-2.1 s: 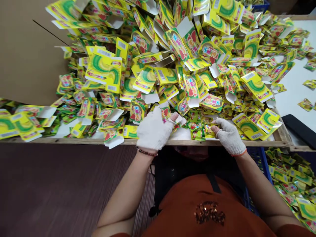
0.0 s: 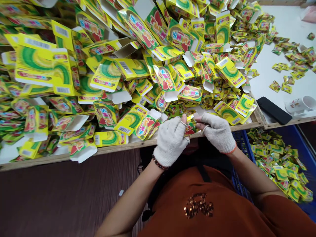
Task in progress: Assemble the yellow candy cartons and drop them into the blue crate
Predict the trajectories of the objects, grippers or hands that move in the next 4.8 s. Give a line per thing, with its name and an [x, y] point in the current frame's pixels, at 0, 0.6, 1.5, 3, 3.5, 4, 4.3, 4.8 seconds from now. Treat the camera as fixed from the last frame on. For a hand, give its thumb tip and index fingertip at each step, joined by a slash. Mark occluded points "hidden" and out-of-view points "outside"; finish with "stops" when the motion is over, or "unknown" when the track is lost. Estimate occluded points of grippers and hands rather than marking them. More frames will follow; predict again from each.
yellow candy carton: [190, 126] [199, 118] [198, 125] hidden hidden hidden hidden hidden
small stack of candy packets: hidden hidden hidden hidden [199, 124] [190, 126] [196, 121] [190, 121]
left hand: [185, 133]/[187, 114] [196, 118]/[191, 111] [193, 123]/[194, 119] [184, 128]/[179, 120] [179, 124]/[176, 122] [182, 126]/[180, 133] [186, 126]/[179, 121] [191, 124]/[182, 122]
right hand: [196, 126]/[192, 124] [207, 117]/[206, 116] [203, 120]/[198, 120] [189, 117]/[190, 111] [199, 119]/[199, 117] [195, 124]/[199, 126] [199, 115]/[200, 117] [194, 118]/[195, 114]

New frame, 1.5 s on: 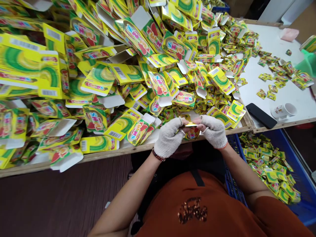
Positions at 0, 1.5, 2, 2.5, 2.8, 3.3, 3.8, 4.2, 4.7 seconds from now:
yellow candy carton: [138, 131] [138, 131] [138, 131] [138, 131] [138, 131] [138, 131] [138, 131] [138, 131] [141, 125]
small stack of candy packets: hidden hidden [192, 128] [184, 131] [190, 125] [184, 126] [186, 126] [184, 124] [189, 123]
left hand: [187, 127]/[187, 124] [178, 132]/[173, 124] [172, 129]/[169, 127] [176, 131]/[174, 138] [180, 131]/[173, 125] [184, 128]/[175, 127] [180, 126]/[178, 129] [187, 129]/[179, 124] [148, 132]/[136, 123]
right hand: [195, 125]/[191, 124] [183, 122]/[184, 116] [192, 124]/[192, 122] [188, 128]/[192, 131] [192, 119]/[193, 122] [187, 123]/[188, 119] [189, 121]/[186, 120] [186, 121]/[183, 118] [182, 122]/[185, 120]

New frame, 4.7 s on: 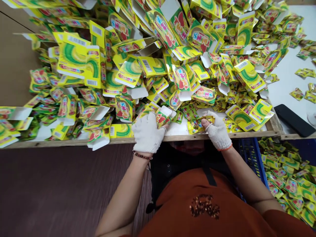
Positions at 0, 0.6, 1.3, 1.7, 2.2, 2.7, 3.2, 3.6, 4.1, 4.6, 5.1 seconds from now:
yellow candy carton: [161, 117] [185, 129] [190, 132] [194, 129] [197, 132] [198, 124] [197, 125] [197, 127] [199, 129] [199, 127] hidden
small stack of candy packets: [207, 120] [203, 120] [201, 122] hidden hidden hidden hidden hidden hidden hidden hidden
left hand: [166, 125]/[156, 115] [185, 138]/[182, 125] [188, 138]/[188, 124] [189, 135]/[190, 120] [198, 133]/[197, 119] [195, 127]/[190, 116] [193, 122]/[188, 112] [193, 127]/[194, 117] [195, 124]/[197, 125] [191, 126]/[193, 121] [189, 117]/[191, 114]
right hand: [201, 119]/[203, 117] [199, 118]/[202, 118] [197, 123]/[198, 120] [203, 125]/[202, 127] [199, 134]/[203, 140] [202, 122]/[204, 117] [201, 119]/[198, 116] [201, 122]/[196, 123] [206, 127]/[198, 123] [208, 124]/[204, 121] [198, 122]/[201, 121]

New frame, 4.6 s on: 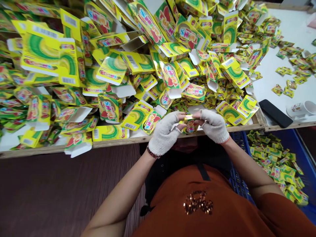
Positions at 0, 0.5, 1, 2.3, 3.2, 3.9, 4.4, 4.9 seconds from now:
yellow candy carton: [152, 121] [152, 121] [152, 121] [158, 116] [179, 127] [181, 125] [186, 127] [187, 128]
small stack of candy packets: hidden [188, 121] [196, 121] [192, 121] [193, 124] [190, 120] hidden hidden
left hand: [183, 123]/[185, 118] [181, 115]/[182, 112] [180, 116]/[177, 120] [159, 124]/[152, 117] [176, 134]/[177, 121] [180, 131]/[179, 120] [181, 132]/[184, 117] [183, 134]/[184, 119]
right hand: [199, 120]/[195, 118] [190, 119]/[193, 118] [195, 122]/[197, 118] [191, 120]/[192, 116] [189, 120]/[190, 121] [189, 118]/[189, 117] [193, 125]/[187, 124] [191, 125]/[196, 130]

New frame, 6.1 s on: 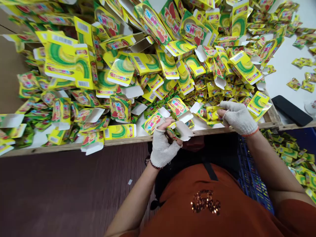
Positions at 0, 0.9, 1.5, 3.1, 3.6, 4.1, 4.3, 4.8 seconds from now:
yellow candy carton: [177, 132] [188, 117] [193, 124] [227, 125] hidden hidden hidden hidden
yellow candy carton: [154, 121] [154, 121] [154, 121] [160, 117] [156, 126] [174, 126] [180, 128] [185, 124]
yellow candy packet: [213, 114] [223, 112] hidden hidden hidden hidden hidden hidden
left hand: [179, 137]/[171, 123] [189, 117]/[185, 117] [192, 124]/[191, 117] [169, 121]/[167, 112] [167, 130]/[153, 119] [176, 133]/[171, 120] [180, 134]/[180, 119] [195, 129]/[192, 113]
right hand: [217, 112]/[220, 115] [218, 111]/[221, 104] [202, 122]/[199, 122] [224, 118]/[216, 111] [208, 129]/[206, 125] [219, 110]/[215, 107] [218, 111]/[206, 101] [213, 110]/[212, 106]

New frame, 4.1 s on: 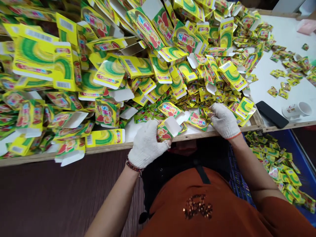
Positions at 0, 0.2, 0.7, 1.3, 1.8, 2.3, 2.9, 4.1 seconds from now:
yellow candy carton: [167, 130] [173, 132] [178, 128] [177, 129] [177, 134] [179, 137] [182, 137] [185, 132]
small stack of candy packets: hidden [204, 111] [208, 113] [199, 121] [193, 125] [192, 133] [195, 134] hidden
left hand: [169, 138]/[163, 125] [173, 138]/[172, 123] [188, 133]/[185, 117] [189, 132]/[180, 120] [179, 140]/[170, 130] [178, 141]/[174, 133] [178, 140]/[178, 128] [186, 137]/[182, 121]
right hand: [210, 114]/[206, 111] [210, 115]/[198, 106] [205, 114]/[204, 110] [197, 120]/[196, 113] [190, 123]/[189, 118] [191, 132]/[190, 133] [193, 134]/[191, 135] [186, 136]/[185, 139]

